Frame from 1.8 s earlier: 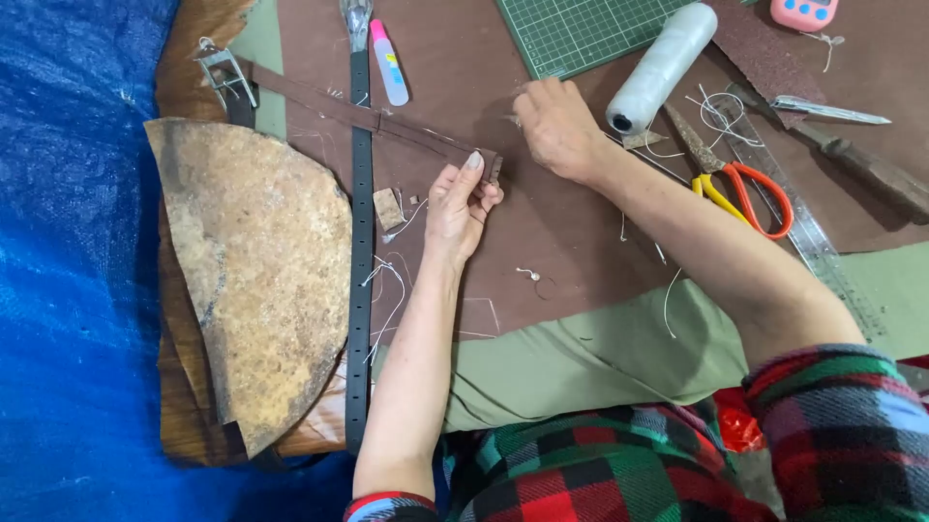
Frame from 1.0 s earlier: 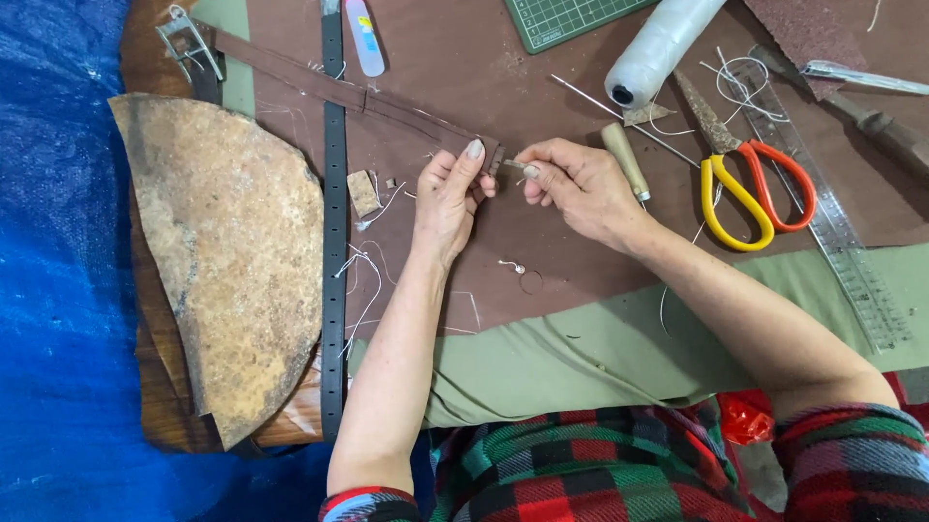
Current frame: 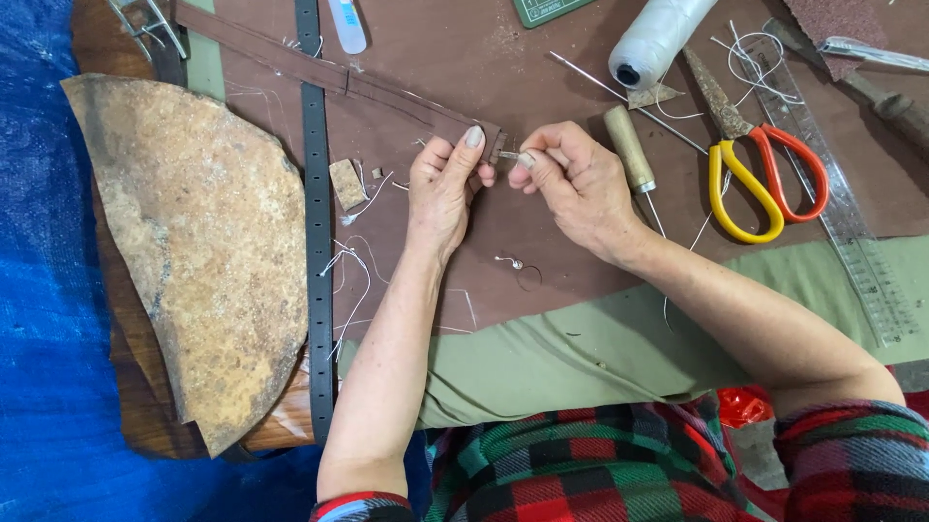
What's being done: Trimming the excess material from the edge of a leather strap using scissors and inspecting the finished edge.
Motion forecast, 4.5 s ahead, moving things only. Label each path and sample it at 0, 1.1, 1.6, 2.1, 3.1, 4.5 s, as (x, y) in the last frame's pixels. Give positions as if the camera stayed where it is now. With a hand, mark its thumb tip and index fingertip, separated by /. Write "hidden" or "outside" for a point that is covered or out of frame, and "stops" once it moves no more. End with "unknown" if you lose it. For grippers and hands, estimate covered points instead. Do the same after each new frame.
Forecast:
brown leather strap: (344, 80) (346, 83) (348, 81) (348, 81) (355, 85) (363, 84)
left hand: (478, 132)/(478, 151) (483, 135)/(486, 147) (483, 135)/(485, 148) (483, 136)/(485, 151) (491, 137)/(492, 152) (504, 145)/(500, 152)

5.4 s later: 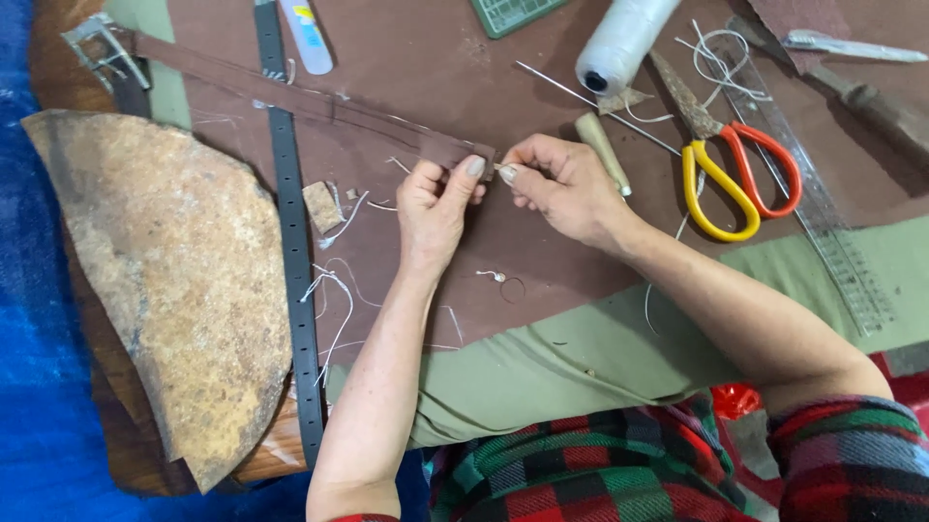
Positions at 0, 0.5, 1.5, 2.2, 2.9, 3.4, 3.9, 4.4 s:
brown leather strap: (327, 106) (321, 110) (338, 99) (318, 110) (317, 124) (329, 115) (343, 111) (343, 110)
small tan strip: (499, 168) (499, 165) hidden hidden (517, 184) (507, 173) stops
black belt with metal buckle: (292, 215) (292, 215) (353, 193) (291, 220) (316, 235) (308, 213) stops
left hand: (477, 160)/(475, 170) (482, 156)/(478, 165) (500, 164)/(503, 169) (492, 159)/(464, 192) (481, 170)/(464, 199) (482, 156)/(475, 175) (479, 163)/(473, 180) (477, 165)/(475, 185)
right hand: (513, 172)/(505, 172) (511, 171)/(507, 171) outside outside (259, 1)/(295, 13) (520, 173)/(513, 154) (514, 181)/(523, 189) (514, 173)/(515, 186)

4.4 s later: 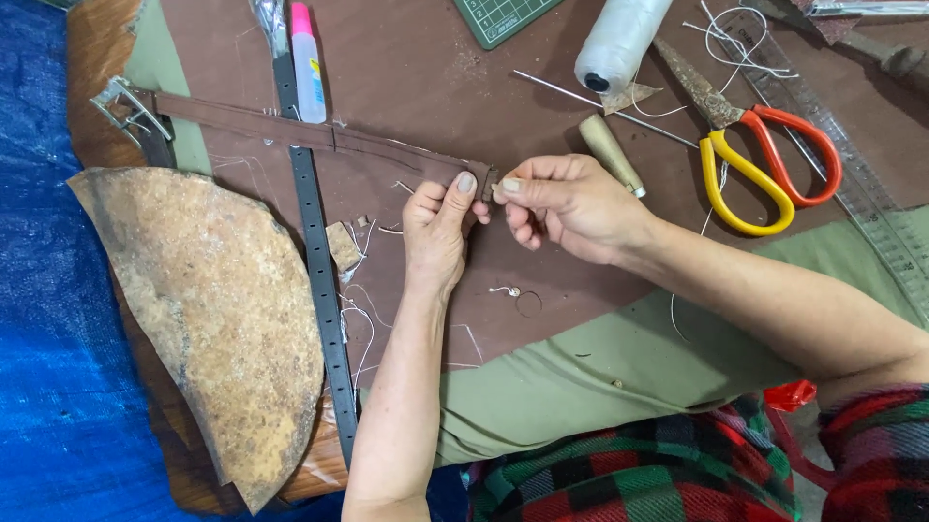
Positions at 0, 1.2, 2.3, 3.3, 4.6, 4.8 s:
small tan strip: (496, 190) (502, 190) (508, 187) (509, 189) (520, 188) (518, 186)
left hand: (468, 175)/(470, 195) (473, 175)/(468, 196) (486, 181)/(482, 192) (487, 179)/(481, 199) (475, 176)/(473, 190) (476, 175)/(475, 189)
right hand: (502, 184)/(503, 196) (514, 188)/(498, 184) (513, 189)/(511, 192) (516, 193)/(508, 190) (532, 113)/(515, 168) (527, 164)/(529, 180)

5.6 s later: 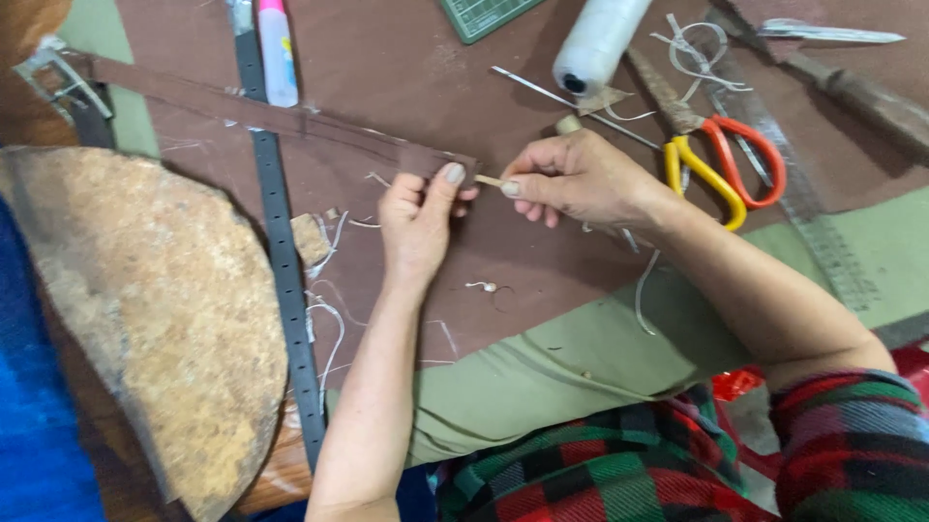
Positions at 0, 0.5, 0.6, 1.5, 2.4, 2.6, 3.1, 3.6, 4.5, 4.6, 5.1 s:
brown leather strap: (299, 122) (290, 127) (292, 129) (295, 144) (327, 142) stops
small tan strip: (492, 181) (486, 193) (488, 197) (490, 212) (519, 228) stops
scissors with yellow and orange handles: (685, 123) (689, 120) (691, 119) (724, 291) (612, 295) (604, 294) (597, 294) stops
left hand: (457, 167)/(460, 175) (447, 166)/(429, 192) (452, 169)/(430, 193) (456, 181)/(430, 202) (483, 199)/(486, 183) stops
right hand: (508, 190)/(504, 189) (706, 191)/(732, 140) (716, 186)/(727, 153) (733, 391)/(712, 301) (621, 360)/(615, 294) (610, 356)/(606, 289) (601, 350)/(596, 288) (600, 356)/(598, 291) (605, 348)/(597, 289) (602, 355)/(593, 293) (600, 355)/(594, 293)

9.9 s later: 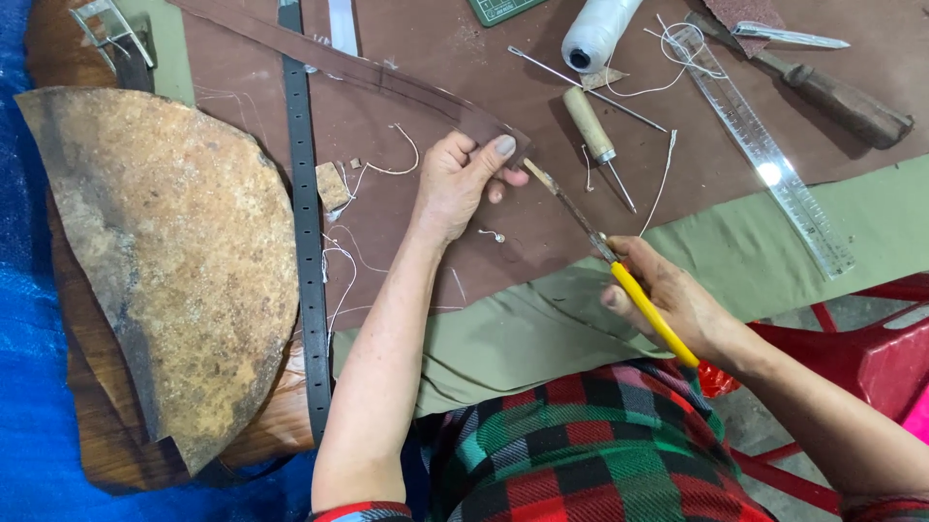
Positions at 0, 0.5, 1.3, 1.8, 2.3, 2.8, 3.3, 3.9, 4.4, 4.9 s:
brown leather strap: (377, 77) (379, 74) (407, 91) (399, 86) (399, 83) (399, 87) stops
small tan strip: (540, 175) (540, 172) (546, 174) (551, 177) (556, 181) (557, 182) (559, 186) stops
scissors with yellow and orange handles: (602, 248) (667, 149) (575, 106) (621, 180) (626, 246) stops
left hand: (508, 139)/(511, 147) (505, 135)/(497, 151) (531, 177)/(526, 167) (526, 160)/(519, 148) (531, 161)/(526, 149) (533, 162)/(530, 152) (539, 168)/(533, 154) (541, 165)/(535, 154) (542, 171)/(536, 156) (545, 170)/(541, 159)
right hand: (601, 295)/(603, 252) (616, 213)/(635, 158) (550, 171)/(566, 110) (617, 236)/(602, 188) (631, 299)/(618, 240) (626, 297)/(613, 241) (623, 294)/(611, 237) (623, 295)/(613, 244) (625, 296)/(614, 245) (618, 285)/(615, 244)

